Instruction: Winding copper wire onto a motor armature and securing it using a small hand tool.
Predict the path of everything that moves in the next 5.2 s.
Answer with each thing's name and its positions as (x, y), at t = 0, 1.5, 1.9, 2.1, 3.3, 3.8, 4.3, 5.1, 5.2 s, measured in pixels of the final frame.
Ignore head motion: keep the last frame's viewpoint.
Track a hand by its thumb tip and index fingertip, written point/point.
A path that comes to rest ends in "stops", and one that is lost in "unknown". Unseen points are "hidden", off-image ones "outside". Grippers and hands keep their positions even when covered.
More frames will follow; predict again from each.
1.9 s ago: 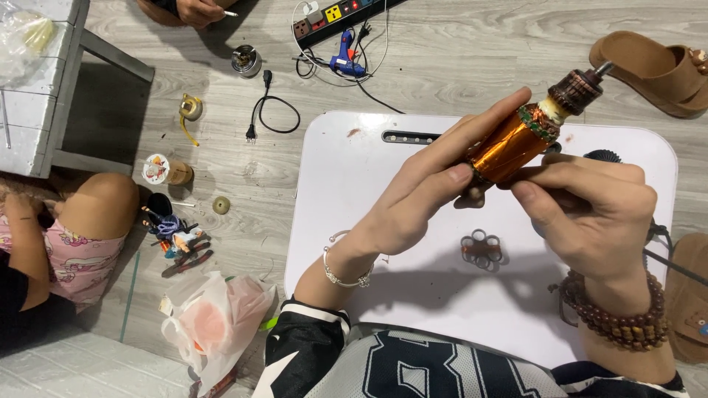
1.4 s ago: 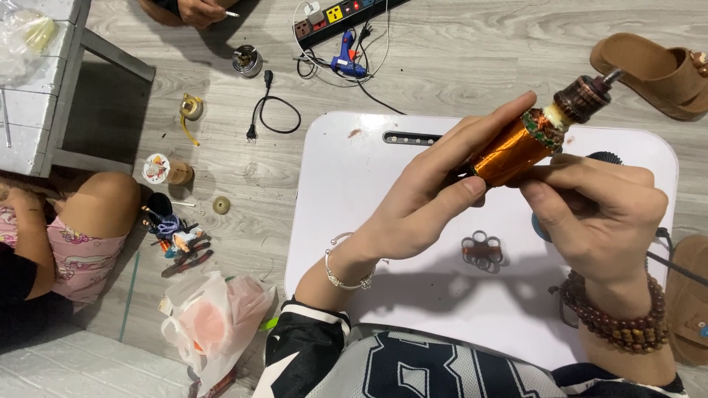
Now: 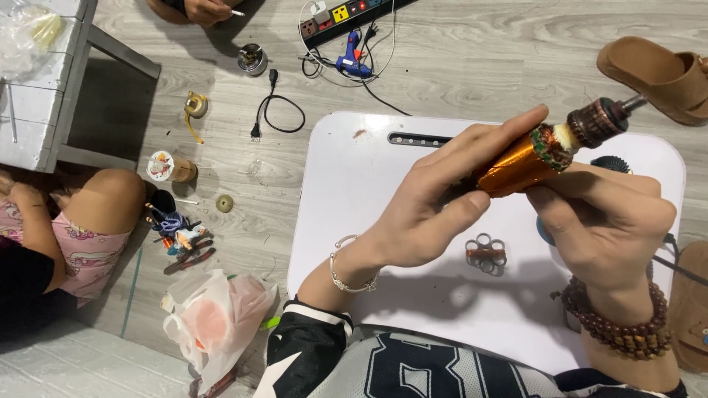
copper-wound motor armature: (540, 151) (534, 153) (522, 154) (526, 153) (487, 151) (499, 151) (510, 169) (505, 188) (506, 189)
short thin wire strand: hidden hidden hidden (535, 176) (545, 174) (562, 169) (554, 183) (542, 205) (541, 206)
left hand: (486, 191)/(529, 115) (482, 187)/(524, 118) (478, 183)/(514, 123) (484, 182)/(519, 121) (483, 162)/(509, 125) (492, 164)/(510, 128) (500, 170)/(537, 149) (515, 196)/(537, 171) (515, 199)/(537, 176)
right hand: (535, 181)/(534, 187) (544, 179)/(540, 185) (542, 178)/(533, 183) (547, 176)/(536, 182) (562, 183)/(545, 182) (583, 177)/(564, 177) (569, 182)/(557, 177) (576, 202)/(570, 189) (577, 207)/(577, 189)

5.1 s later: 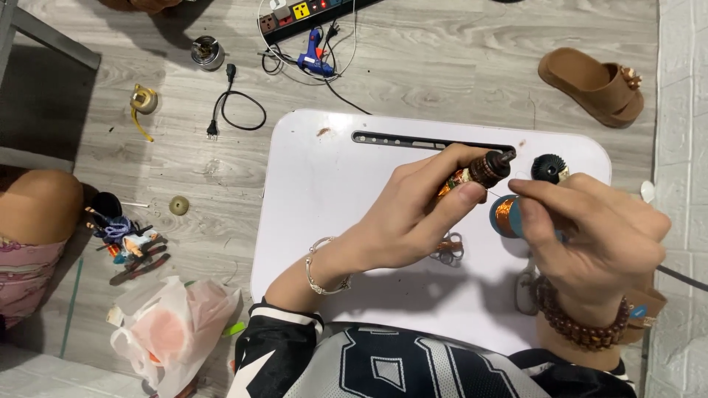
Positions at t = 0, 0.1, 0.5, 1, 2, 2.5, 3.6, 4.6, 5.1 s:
copper-wound motor armature: (466, 180) (467, 181) (475, 191) stops
left hand: (475, 187)/(493, 164) (475, 190)/(493, 169) (486, 194)/(501, 189) (492, 208)/(503, 199) (487, 198)/(492, 193) (485, 200)/(489, 200) (484, 200)/(491, 210) (484, 196)/(484, 203) (487, 205)/(489, 200)
right hand: (527, 192)/(522, 180) (528, 196)/(528, 180) (525, 199)/(536, 188) (522, 198)/(540, 193) (513, 208)/(526, 196) (531, 195)/(533, 188) (529, 185)/(529, 177) (501, 208)/(521, 201) (505, 204)/(522, 206)

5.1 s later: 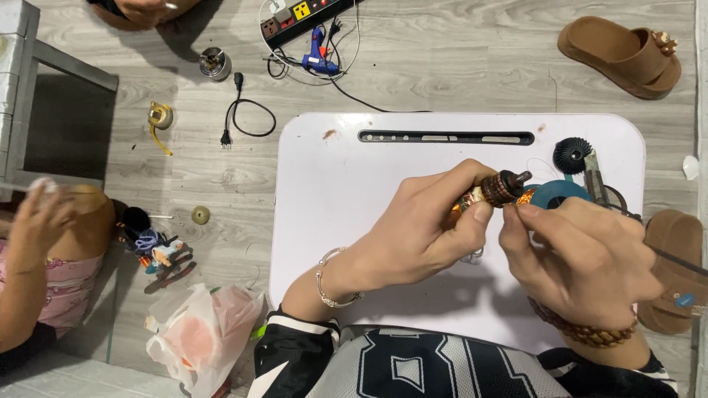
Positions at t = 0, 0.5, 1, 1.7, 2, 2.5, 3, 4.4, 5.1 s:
copper-wound motor armature: (477, 197) (466, 192) (430, 162) (476, 181) (477, 186) (485, 196) (485, 197) (365, 160) (418, 145)
short thin wire strand: hidden hidden (512, 185) hidden hidden hidden hidden (479, 170) (499, 156)
left hand: (488, 208)/(493, 200) (478, 201)/(488, 187) (434, 165)/(449, 161) (468, 184)/(497, 161) (466, 185)/(497, 162) (472, 194)/(512, 179) (470, 188)/(513, 175) (414, 140)/(413, 141) (429, 132)/(453, 93)
right hand: (512, 203)/(530, 205) (512, 203)/(521, 197) (529, 191)/(535, 179) (504, 179)/(518, 171) (505, 184)/(515, 175) (516, 183)/(522, 185) (517, 164)/(529, 165) (493, 170)/(487, 175) (517, 152)/(507, 157)

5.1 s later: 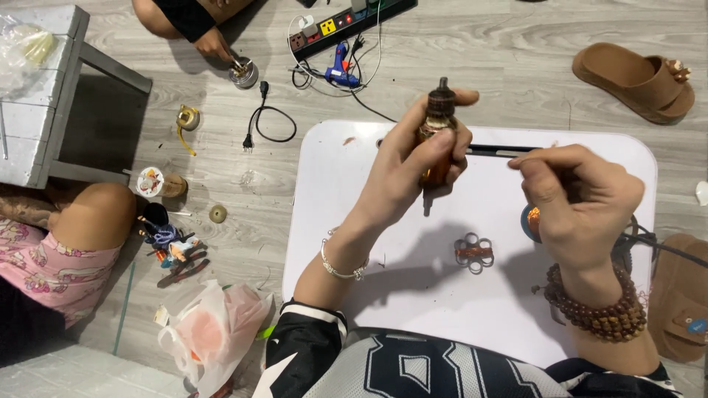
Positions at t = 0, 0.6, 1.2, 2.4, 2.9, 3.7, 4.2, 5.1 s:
copper-wound motor armature: (438, 144) (442, 159) (448, 164) (450, 166) (443, 167) (439, 166) (440, 168) (443, 154)
short thin wire strand: (512, 160) (525, 177) (523, 200) (520, 203) (518, 202) (516, 200) (516, 202) (502, 204)
left hand: (450, 131)/(472, 98) (431, 134)/(480, 117) (436, 157)/(479, 142) (437, 160)/(478, 145) (432, 171)/(458, 143) (427, 173)/(455, 144) (430, 175)/(454, 144) (428, 152)/(462, 124)
right hand: (529, 156)/(520, 162) (529, 175)/(528, 164) (539, 196)/(540, 196) (545, 201)/(548, 215) (543, 201)/(541, 216) (528, 197)/(531, 213) (529, 199)/(526, 212) (518, 202)/(510, 213)

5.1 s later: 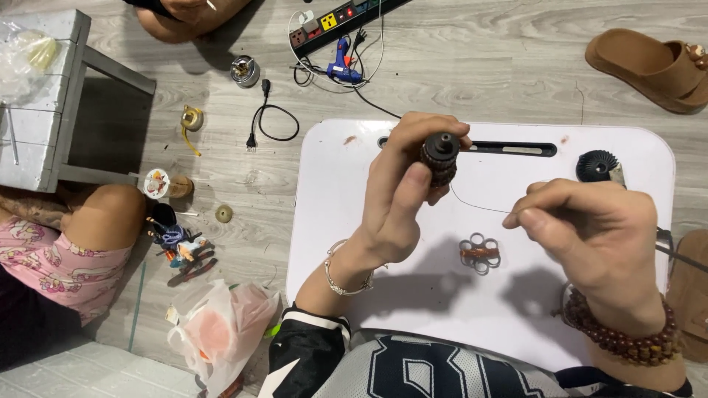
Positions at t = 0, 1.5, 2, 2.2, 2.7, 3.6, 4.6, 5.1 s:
copper-wound motor armature: (439, 165) (463, 160) (462, 152) (468, 153) (472, 161) (483, 165) (498, 184) (505, 187)
short thin wire strand: (506, 212) (510, 203) (512, 192) (516, 190) (531, 189) (515, 200) (578, 192) (581, 183)
left hand: (422, 164)/(460, 132) (454, 149)/(486, 121) (470, 161)/(479, 95) (482, 165)/(486, 94) (490, 173)/(500, 107) (472, 183)/(495, 104) (494, 201)/(514, 133) (497, 207)/(518, 141)
right hand: (522, 210)/(514, 221) (523, 199)/(528, 200) (526, 194)/(529, 194) (531, 189)/(534, 190) (551, 186)/(557, 182) (527, 194)/(533, 194) (511, 201)/(536, 188) (511, 205)/(546, 188)

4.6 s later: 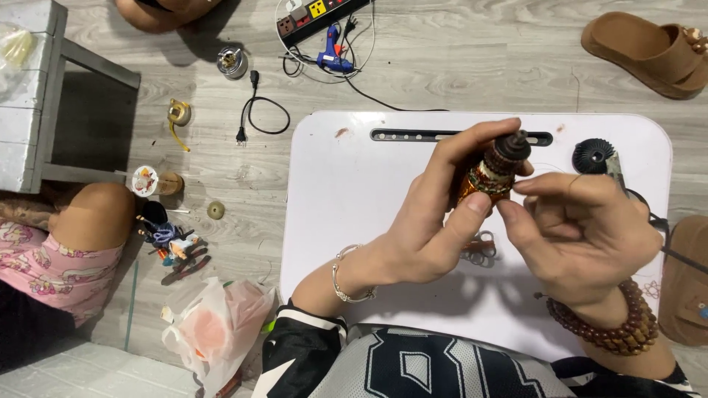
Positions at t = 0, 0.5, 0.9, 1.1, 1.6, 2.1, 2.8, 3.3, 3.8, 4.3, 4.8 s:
copper-wound motor armature: (489, 179) (496, 182) (498, 186) (501, 187) (505, 188) (490, 182) (488, 182) (486, 180) stops
short thin wire strand: (571, 185) (574, 175) (571, 165) (571, 164) (576, 163) (571, 161) (567, 166) (566, 162) (553, 163) (558, 163) (564, 160)
left hand: (484, 197)/(505, 126) (488, 203)/(509, 134) (489, 207)/(509, 144) (489, 208)/(509, 146) (492, 207)/(517, 146) (477, 193)/(496, 126) (490, 194)/(495, 127) (487, 191)/(492, 123) (475, 186)/(478, 111) (490, 201)/(484, 113) (485, 205)/(488, 112)
right hand: (503, 195)/(529, 182) (503, 200)/(538, 181) (505, 199)/(536, 183) (505, 203)/(539, 180) (506, 202)/(539, 183) (500, 203)/(524, 173) (499, 196)/(523, 173) (496, 195)/(523, 169) (487, 214)/(507, 159) (492, 211)/(513, 164) (496, 210)/(521, 167)

